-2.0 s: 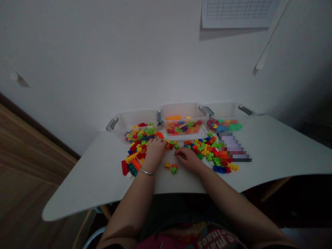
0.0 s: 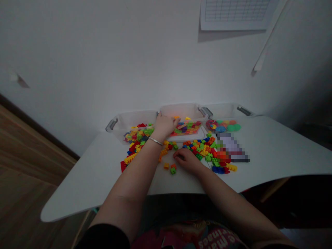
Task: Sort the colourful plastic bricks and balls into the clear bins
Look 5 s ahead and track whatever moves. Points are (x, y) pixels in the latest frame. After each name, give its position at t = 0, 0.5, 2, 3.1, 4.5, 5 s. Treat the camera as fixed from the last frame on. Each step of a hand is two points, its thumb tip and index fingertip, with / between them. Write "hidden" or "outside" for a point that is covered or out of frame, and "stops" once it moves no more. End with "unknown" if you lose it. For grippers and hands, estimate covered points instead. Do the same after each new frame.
left hand: (180, 119)/(173, 123) (168, 114)/(171, 112) (164, 137)/(163, 129) (178, 119)/(173, 124) (165, 149)/(165, 147) (167, 148)/(167, 147)

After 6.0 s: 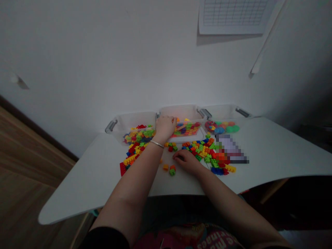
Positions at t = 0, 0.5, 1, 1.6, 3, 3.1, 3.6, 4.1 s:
heap of colourful plastic bricks: (133, 154) (133, 154) (133, 154) (133, 154) (133, 154) (133, 154) (133, 154) (128, 160)
left hand: (176, 118)/(173, 122) (174, 118)/(177, 117) (163, 133)/(165, 131) (162, 147)/(163, 144) (170, 119)/(174, 117) (171, 120)/(173, 121) (174, 122)/(172, 124) (158, 149)/(153, 135)

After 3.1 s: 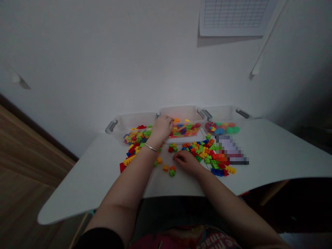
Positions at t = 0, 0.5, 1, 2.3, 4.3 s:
heap of colourful plastic bricks: (133, 154) (133, 154) (130, 160) (152, 157) (154, 157)
left hand: (172, 121)/(174, 122) (175, 123)/(172, 125) (159, 149)/(153, 136) (156, 166)/(145, 148) unknown
right hand: (176, 159)/(173, 161) (176, 159)/(173, 161) (175, 160)/(172, 160) (171, 165)/(168, 157) (165, 172)/(162, 159)

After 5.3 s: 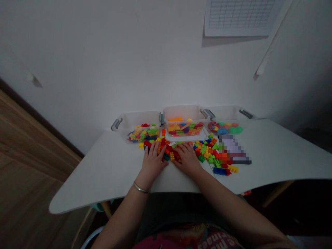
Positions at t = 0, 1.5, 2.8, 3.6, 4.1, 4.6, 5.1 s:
long teal brick: (158, 159) (158, 159) (158, 159) (167, 155) (168, 154) (170, 134) (175, 116)
long yellow brick: hidden (170, 144) (174, 120) hidden hidden hidden hidden
heap of colourful plastic bricks: (164, 149) (152, 145) stops
left hand: (166, 162)/(165, 146) (170, 146)/(169, 143) (173, 121)/(176, 119) (164, 157)/(166, 154) (166, 155)/(167, 155) (168, 133)/(165, 131) (173, 117)/(174, 114)
right hand: (173, 160)/(174, 149) (175, 153)/(174, 146) (179, 155)/(176, 148) (179, 155)/(176, 148) (179, 156)/(175, 149) (180, 155)/(176, 148) (182, 155)/(178, 147)

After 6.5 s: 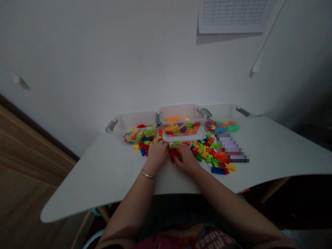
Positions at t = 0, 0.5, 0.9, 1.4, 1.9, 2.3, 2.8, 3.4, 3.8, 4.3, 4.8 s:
red brick: hidden (165, 148) (165, 147) (170, 150) (200, 123) hidden hidden hidden hidden hidden hidden
small lime green brick: hidden hidden hidden hidden hidden hidden hidden (162, 147) (164, 145) (167, 148) (177, 132)
left hand: (168, 148)/(168, 145) (166, 151)/(167, 145) (166, 149)/(166, 145) (171, 151)/(170, 149) (165, 149)/(168, 145) (165, 150)/(169, 147) (162, 152)/(165, 148) (162, 150)/(162, 147) (162, 147)/(163, 142) (164, 150)/(166, 143) (162, 149)/(165, 146)
right hand: (176, 157)/(171, 148) (175, 157)/(171, 148) (175, 157)/(171, 149) (174, 155)/(169, 148) (198, 126)/(197, 120) (213, 118)/(212, 117) (211, 117)/(209, 115) (166, 155)/(164, 147) (167, 156)/(167, 150) (170, 151)/(163, 144) (175, 136)/(174, 124)

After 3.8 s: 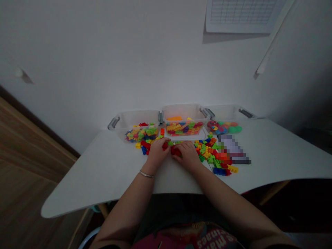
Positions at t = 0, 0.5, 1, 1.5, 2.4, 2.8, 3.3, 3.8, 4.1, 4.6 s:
small lime green brick: (171, 144) (175, 147) (186, 132) hidden hidden hidden hidden hidden hidden hidden
small red brick: (165, 146) (169, 148) (167, 149) (168, 148) (170, 146) (173, 146) (173, 146) (174, 146) (194, 125) hidden
left hand: (169, 146)/(170, 141) (172, 149)/(173, 142) (169, 149)/(173, 145) (172, 158)/(175, 155) (170, 149)/(175, 142) (172, 149)/(175, 140) (172, 149)/(176, 138) (174, 149)/(178, 137) (171, 150)/(175, 143) (169, 151)/(172, 150)
right hand: (174, 155)/(174, 150) (178, 151)/(171, 144) (184, 135)/(183, 124) (183, 118)/(182, 119) (180, 136)/(178, 134) (177, 147)/(176, 146) (176, 149)/(175, 150) (177, 145)/(180, 143) (191, 126)/(193, 123) (193, 119)/(192, 121)

